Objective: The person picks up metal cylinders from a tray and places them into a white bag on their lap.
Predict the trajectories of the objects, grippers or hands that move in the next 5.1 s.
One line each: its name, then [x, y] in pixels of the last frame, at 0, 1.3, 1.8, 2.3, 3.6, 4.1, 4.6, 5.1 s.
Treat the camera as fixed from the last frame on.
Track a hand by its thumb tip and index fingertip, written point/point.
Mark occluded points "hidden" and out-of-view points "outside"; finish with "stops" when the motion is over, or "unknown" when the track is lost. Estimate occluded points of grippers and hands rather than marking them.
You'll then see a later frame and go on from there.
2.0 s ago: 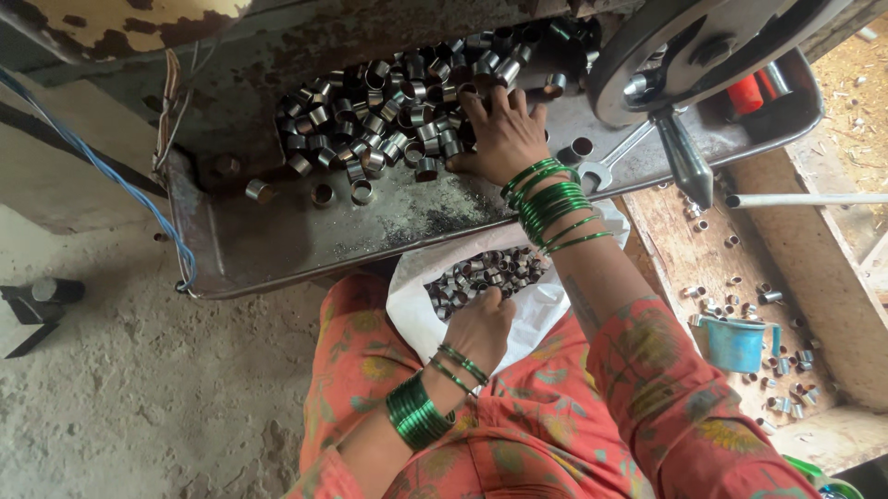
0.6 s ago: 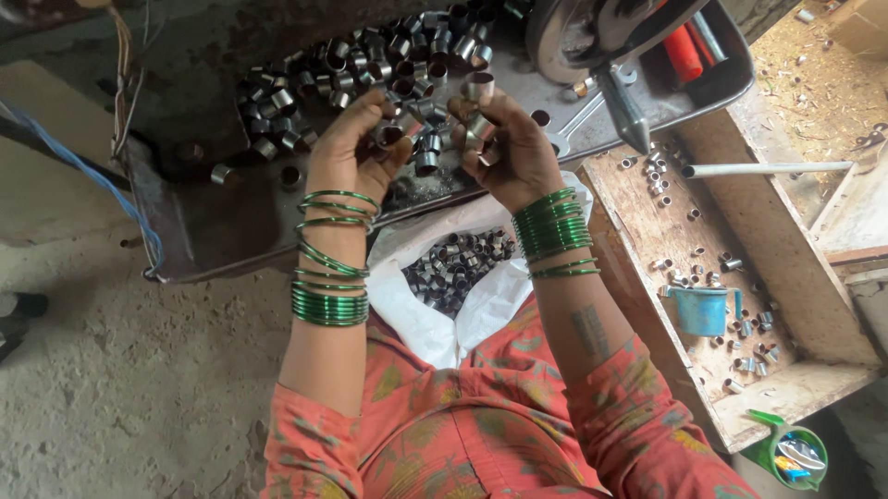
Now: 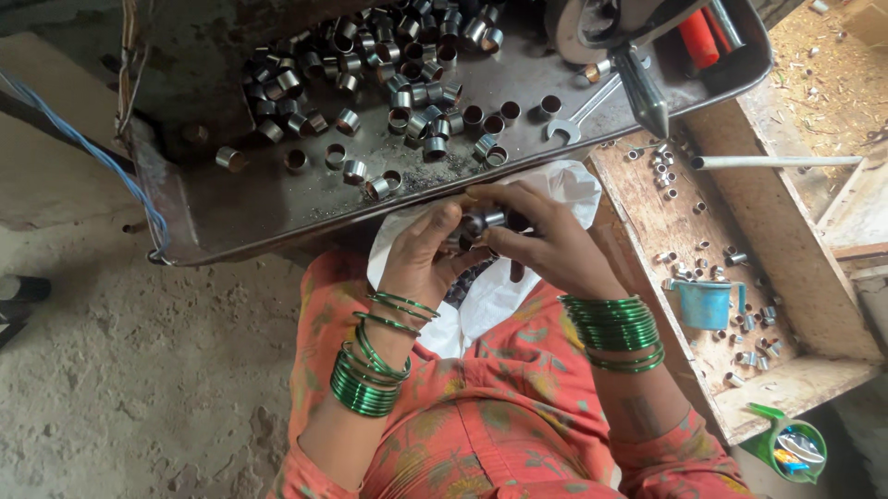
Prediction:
handful of metal cylinders: [495, 222] [523, 247] [528, 247] [506, 251] hidden hidden hidden hidden
handful of metal cylinders: [361, 175] [361, 175] [365, 165] [454, 169] [459, 267] [459, 265] [466, 252] hidden
handful of metal cylinders: [488, 133] [488, 133] [488, 133] [488, 133] [470, 129] [468, 229] hidden hidden
left hand: [444, 207]/[475, 202] [474, 283]/[478, 279] [409, 175]/[379, 147] [467, 178]/[461, 152] [461, 240]/[481, 234] [439, 223]/[469, 238] [459, 244]/[469, 230] [429, 194]/[420, 163]
right hand: [490, 237]/[474, 196] [545, 217]/[517, 218] [545, 217]/[531, 226] [551, 210]/[500, 203] [472, 151]/[475, 102] [461, 233]/[447, 210] [475, 147]/[478, 118] [417, 156]/[424, 75]

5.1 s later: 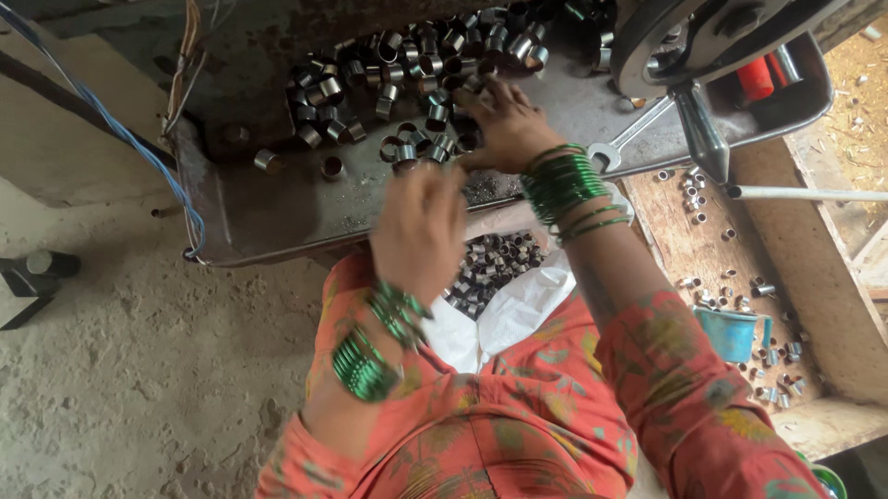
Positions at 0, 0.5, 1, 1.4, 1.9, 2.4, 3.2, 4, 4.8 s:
handful of metal cylinders: [413, 146] [421, 134] [483, 214] [509, 274] hidden hidden hidden hidden hidden
handful of metal cylinders: [472, 111] [488, 116] [562, 173] [601, 279] [583, 307] [558, 285] [509, 280] [556, 279] hidden
handful of metal cylinders: hidden hidden hidden [438, 164] [446, 138] [484, 143] [467, 277] hidden hidden
handful of metal cylinders: hidden hidden hidden hidden hidden hidden hidden [461, 82] [477, 68]
left hand: [461, 210]/[455, 179] [433, 158]/[431, 120] [448, 191]/[478, 171] [495, 261]/[510, 230] [484, 170]/[445, 92] [500, 158]/[497, 129] [454, 257]/[476, 251] [547, 286]/[536, 245] [511, 100]/[473, 55]
right hand: [449, 168]/[461, 86] [480, 130]/[482, 101] [587, 177]/[555, 158] [638, 299]/[591, 274] [619, 328]/[573, 305] [597, 300]/[551, 284] [508, 295]/[498, 274] [593, 257]/[549, 248] [511, 301]/[505, 271]

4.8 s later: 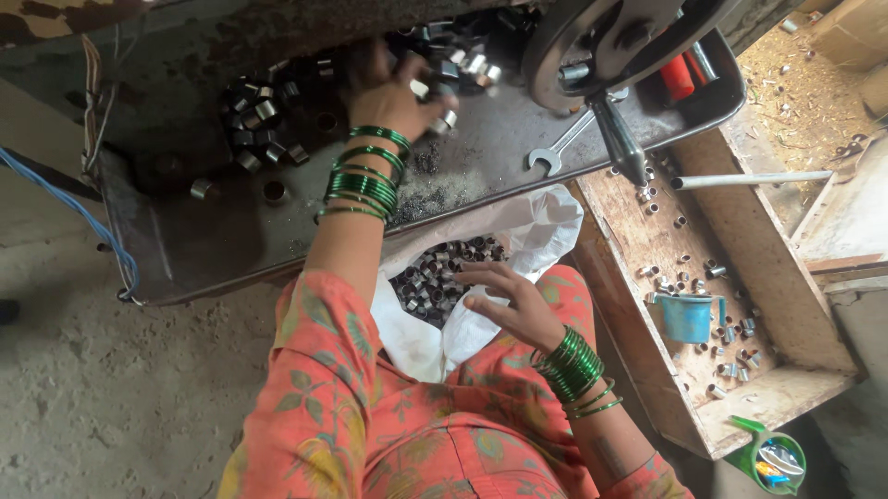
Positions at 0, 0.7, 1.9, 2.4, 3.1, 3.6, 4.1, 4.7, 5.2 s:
handful of metal cylinders: [409, 80] [485, 244] [476, 278] [405, 290] [416, 291] [422, 284] [416, 284] [413, 277] [415, 291]
handful of metal cylinders: hidden [394, 192] [394, 192] [394, 192] [394, 192] [394, 192] [394, 192] [382, 182] [377, 182]
left hand: [449, 109]/[408, 68] [503, 267]/[501, 226] [481, 303]/[486, 293] [396, 266]/[409, 250] [396, 258]/[427, 242] [410, 260]/[426, 245] [422, 273]/[433, 253] [432, 272]/[434, 274] [439, 293]/[438, 279]
right hand: [466, 307]/[458, 278] [509, 222]/[465, 223] [497, 259]/[476, 251] [469, 267]/[454, 252] [538, 219]/[528, 213] [405, 180]/[439, 114] [387, 208]/[416, 118] [365, 224]/[366, 144] [361, 207]/[353, 170]

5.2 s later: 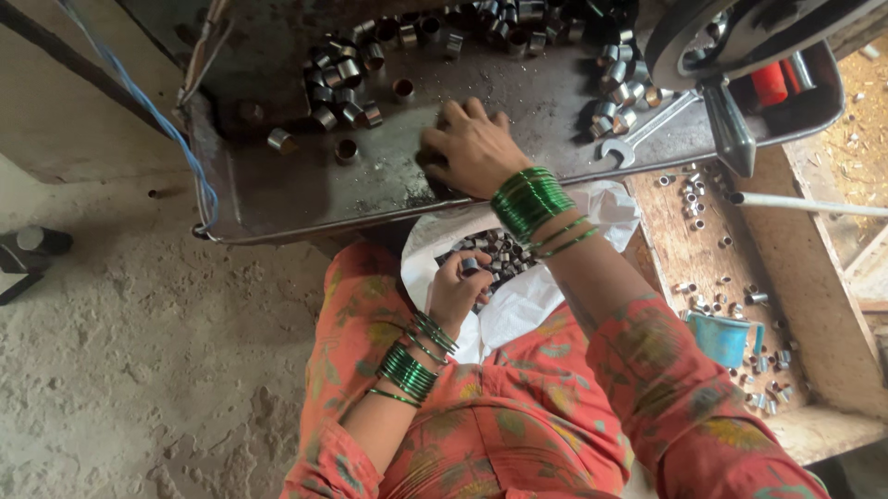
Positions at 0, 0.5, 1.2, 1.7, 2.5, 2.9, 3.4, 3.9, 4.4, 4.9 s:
handful of metal cylinders: [470, 268] [484, 278] [497, 259] [504, 264] hidden hidden hidden hidden hidden hidden
handful of metal cylinders: [441, 157] [480, 159] [515, 220] [579, 220] hidden hidden hidden hidden hidden hidden
handful of metal cylinders: hidden hidden [367, 131] [367, 131] [396, 114] [427, 121] [495, 212] [521, 249] hidden hidden
handful of metal cylinders: [615, 108] [615, 108] [615, 108] [615, 108] [617, 85] [620, 91] [599, 184] [580, 242] [572, 246] [555, 253]
left hand: [488, 274]/[487, 261] [480, 261]/[490, 257] [472, 233]/[509, 236] [492, 252]/[510, 242] [447, 167]/[434, 113] [439, 124]/[442, 103] [454, 160]/[503, 156] [514, 244]/[519, 235] [511, 244]/[507, 219] [390, 133]/[331, 91]
right hand: [427, 177]/[425, 140] [467, 184]/[475, 157] [518, 203]/[520, 201] [604, 195]/[594, 197] [569, 114]/[602, 84] [597, 97]/[605, 80] [628, 161]/[595, 148] [598, 221]/[564, 202] [611, 236]/[572, 206] [590, 228]/[556, 224]

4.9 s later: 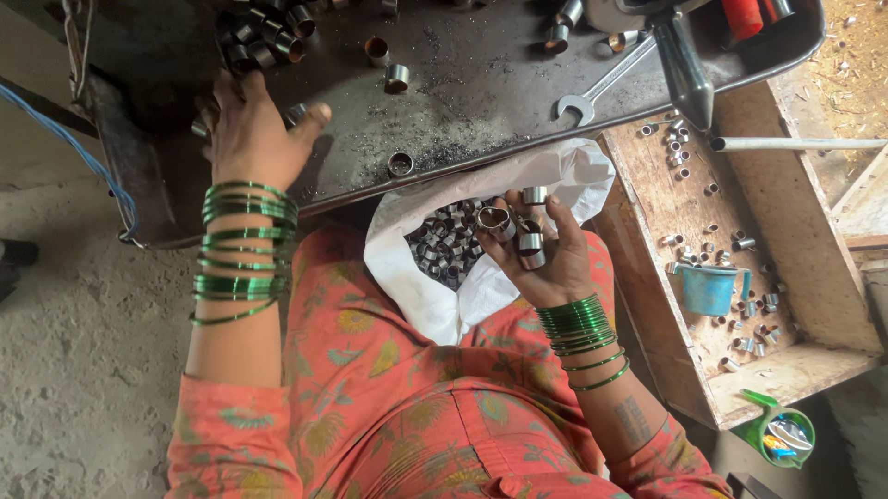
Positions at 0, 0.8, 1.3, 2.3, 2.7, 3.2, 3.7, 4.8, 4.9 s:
handful of metal cylinders: [520, 226] [536, 242] [527, 239] [485, 244] [488, 220] hidden hidden hidden hidden
handful of metal cylinders: [261, 49] [285, 21] [357, 33] [434, 200] [434, 198] [507, 227] [500, 238] stops
handful of metal cylinders: hidden hidden hidden [379, 100] [379, 100] [379, 100] [389, 94] [446, 226] [443, 223]
left hand: [329, 113]/[259, 71] outside [382, 62]/[365, 17] [437, 189]/[441, 179] [445, 202]/[445, 185] [514, 260]/[514, 242] [430, 125]/[428, 59] [462, 229]/[479, 217] [459, 228]/[472, 212]
right hand: [554, 197]/[519, 195] [547, 246]/[526, 234] [537, 242]/[514, 233] [524, 216]/[487, 214] [512, 219]/[482, 209] [528, 215]/[505, 213] [517, 216]/[493, 214] [531, 208]/[490, 205] [533, 208]/[487, 205]

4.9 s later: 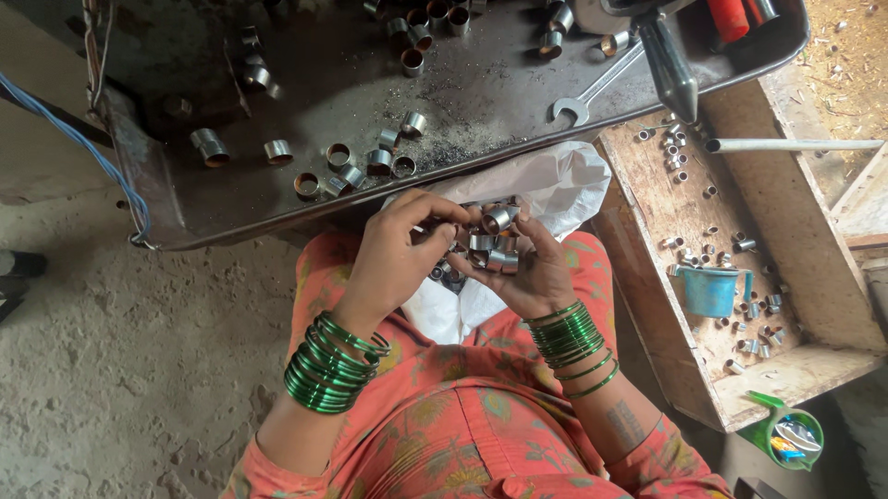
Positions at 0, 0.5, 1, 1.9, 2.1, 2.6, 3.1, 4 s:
handful of metal cylinders: [434, 229] [452, 235] [420, 237] hidden hidden hidden hidden hidden
handful of metal cylinders: [348, 171] [348, 171] [348, 171] [345, 151] [391, 154] [349, 162] [440, 251] hidden
left hand: [451, 233]/[464, 217] [481, 239]/[470, 209] [435, 238]/[442, 218] [398, 144]/[369, 121] [426, 152]/[394, 144] [335, 118]/[369, 142] [420, 218]/[448, 230] [489, 253]/[470, 227]
right hand: [524, 213]/[480, 211] [511, 222]/[485, 214] [517, 208]/[480, 207] [497, 228]/[483, 241] [490, 236]/[473, 246] [495, 235]/[466, 241] [523, 213]/[503, 220] [507, 234]/[489, 239]

